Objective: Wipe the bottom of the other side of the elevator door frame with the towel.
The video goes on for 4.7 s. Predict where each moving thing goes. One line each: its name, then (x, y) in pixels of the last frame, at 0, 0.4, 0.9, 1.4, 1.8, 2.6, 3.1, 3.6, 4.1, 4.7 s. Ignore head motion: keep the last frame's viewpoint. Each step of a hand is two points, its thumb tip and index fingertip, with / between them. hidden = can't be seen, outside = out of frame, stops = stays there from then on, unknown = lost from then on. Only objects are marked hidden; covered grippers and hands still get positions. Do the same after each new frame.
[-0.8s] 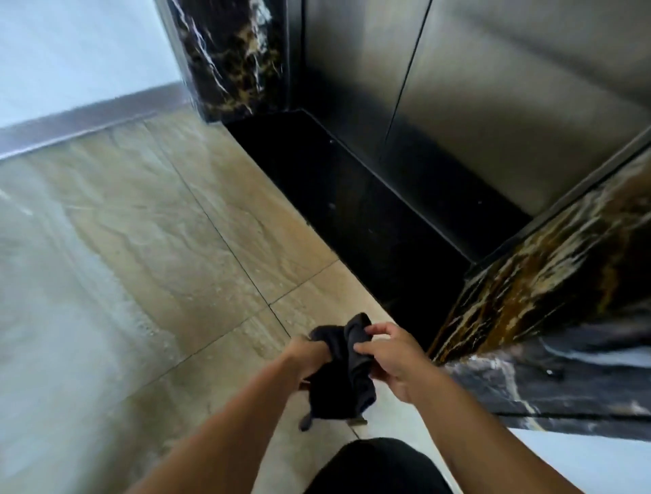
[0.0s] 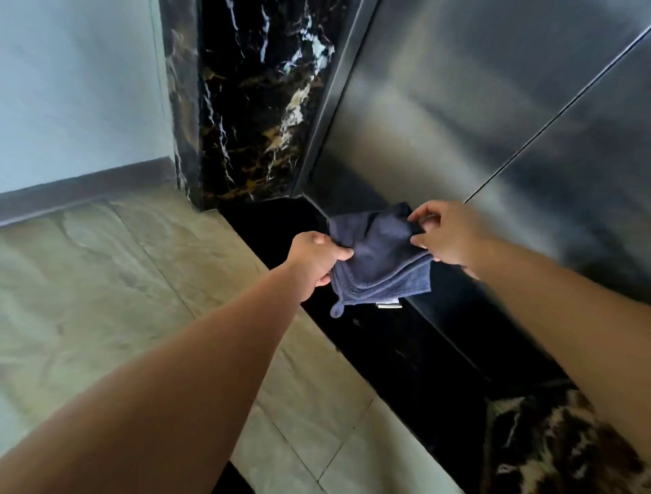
dark gray-blue towel: (380, 257) (359, 228) (306, 211) (276, 214) (239, 225) (294, 212) (282, 211) (155, 201) (130, 208) (48, 227)
left hand: (354, 251)/(340, 246) (333, 239)/(320, 234) (285, 210)/(278, 206) (232, 247)/(213, 235) (227, 251)/(204, 238) (225, 254)/(202, 240) (179, 259)/(135, 248) (164, 263)/(115, 258) (166, 257)/(120, 254) outside
right hand: (410, 239)/(406, 223) (380, 203)/(372, 192) (324, 207)/(321, 200) (269, 217)/(269, 206) (236, 234)/(223, 225) (288, 220)/(288, 208) (274, 219)/(278, 206) (151, 219)/(138, 203) (131, 219)/(114, 209) (45, 247)/(26, 231)

